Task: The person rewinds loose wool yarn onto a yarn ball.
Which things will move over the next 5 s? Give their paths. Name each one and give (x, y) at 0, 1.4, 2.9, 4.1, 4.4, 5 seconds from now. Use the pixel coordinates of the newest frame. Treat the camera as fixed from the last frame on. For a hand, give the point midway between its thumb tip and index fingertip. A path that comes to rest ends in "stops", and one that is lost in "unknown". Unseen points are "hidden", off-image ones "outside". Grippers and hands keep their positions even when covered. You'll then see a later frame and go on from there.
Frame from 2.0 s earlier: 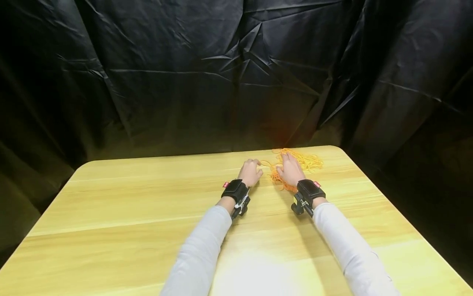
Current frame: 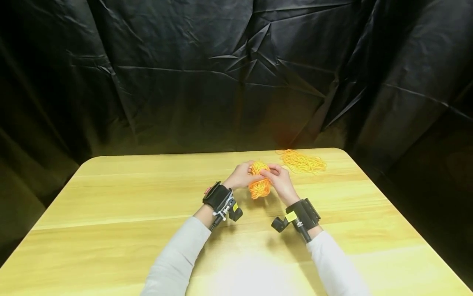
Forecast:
orange yarn ball: (259, 180) (218, 162) (236, 174) (224, 167) (221, 164) (234, 196)
left hand: (257, 172) (212, 155) (230, 172) (216, 163) (213, 160) (229, 190)
right hand: (257, 169) (232, 229) (232, 174) (226, 212) (240, 199) (232, 186)

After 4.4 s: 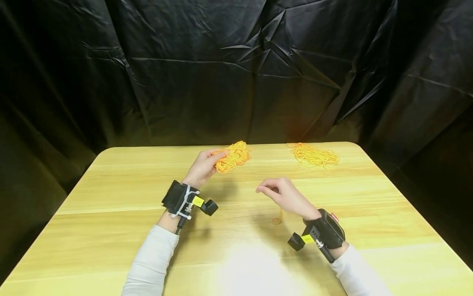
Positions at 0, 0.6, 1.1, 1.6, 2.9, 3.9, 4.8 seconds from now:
orange yarn ball: (232, 157) (245, 188) (238, 174) (239, 165) (239, 175) (240, 176) (240, 182)
left hand: (224, 153) (240, 183) (234, 169) (228, 158) (232, 170) (234, 169) (234, 178)
right hand: (251, 192) (243, 179) (236, 175) (235, 196) (242, 163) (237, 197) (242, 158)

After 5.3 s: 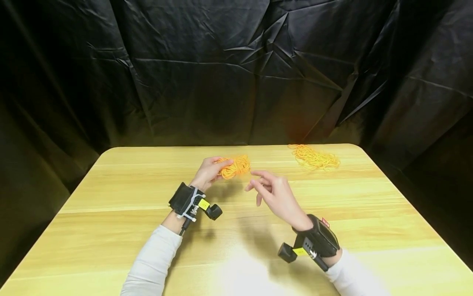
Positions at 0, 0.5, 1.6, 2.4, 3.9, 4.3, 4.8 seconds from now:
orange yarn ball: (235, 167) (233, 160) (244, 183) (241, 168) (236, 180) (228, 175) (220, 166)
loose pile of orange yarn: (316, 158) (316, 158) (316, 158) (316, 158) (316, 158) (314, 164) (303, 188)
left hand: (227, 162) (224, 155) (239, 179) (233, 161) (231, 174) (222, 168) (212, 160)
right hand: (244, 178) (226, 221) (249, 163) (235, 181) (259, 175) (297, 175) (290, 175)

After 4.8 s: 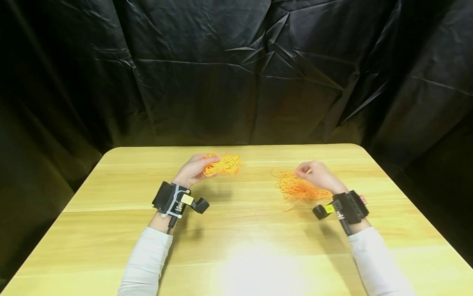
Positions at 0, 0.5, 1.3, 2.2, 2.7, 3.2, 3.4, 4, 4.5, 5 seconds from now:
orange yarn ball: (222, 165) (218, 163) (242, 164) (240, 166) (243, 161) (237, 161) (239, 164) (247, 174) (248, 166) (237, 157)
left hand: (214, 159) (211, 157) (234, 158) (232, 160) (234, 156) (231, 156) (232, 160) (240, 169) (238, 164) (230, 155)

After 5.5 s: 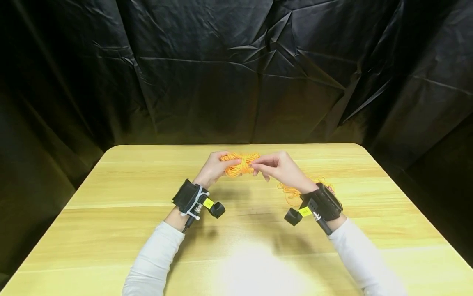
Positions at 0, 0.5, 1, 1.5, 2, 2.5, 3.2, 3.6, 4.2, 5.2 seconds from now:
orange yarn ball: (242, 164) (245, 170) (250, 168) (243, 159) (242, 167) (246, 176) (243, 162) (239, 162) (244, 172) (249, 171)
loose pile of orange yarn: (304, 190) (304, 190) (304, 190) (304, 190) (304, 190) (291, 190) stops
left hand: (235, 160) (238, 169) (242, 167) (236, 158) (237, 166) (240, 174) (235, 160) (233, 159) (239, 169) (242, 167)
right hand: (247, 169) (252, 143) (249, 159) (240, 180) (244, 177) (248, 144) (244, 176) (238, 184) (246, 160) (256, 173)

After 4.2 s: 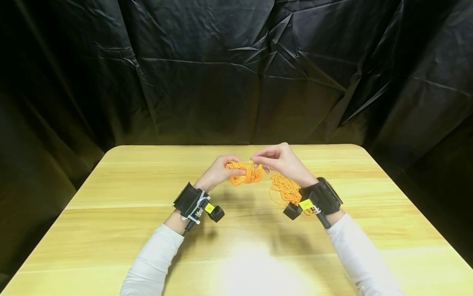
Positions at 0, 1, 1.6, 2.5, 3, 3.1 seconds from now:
orange yarn ball: (245, 173) (251, 171) (240, 158) (245, 174) (241, 178) (243, 180)
left hand: (240, 170) (243, 168) (233, 156) (240, 171) (236, 177) (237, 178)
right hand: (247, 161) (257, 174) (246, 190) (250, 155) (285, 113) (286, 111)

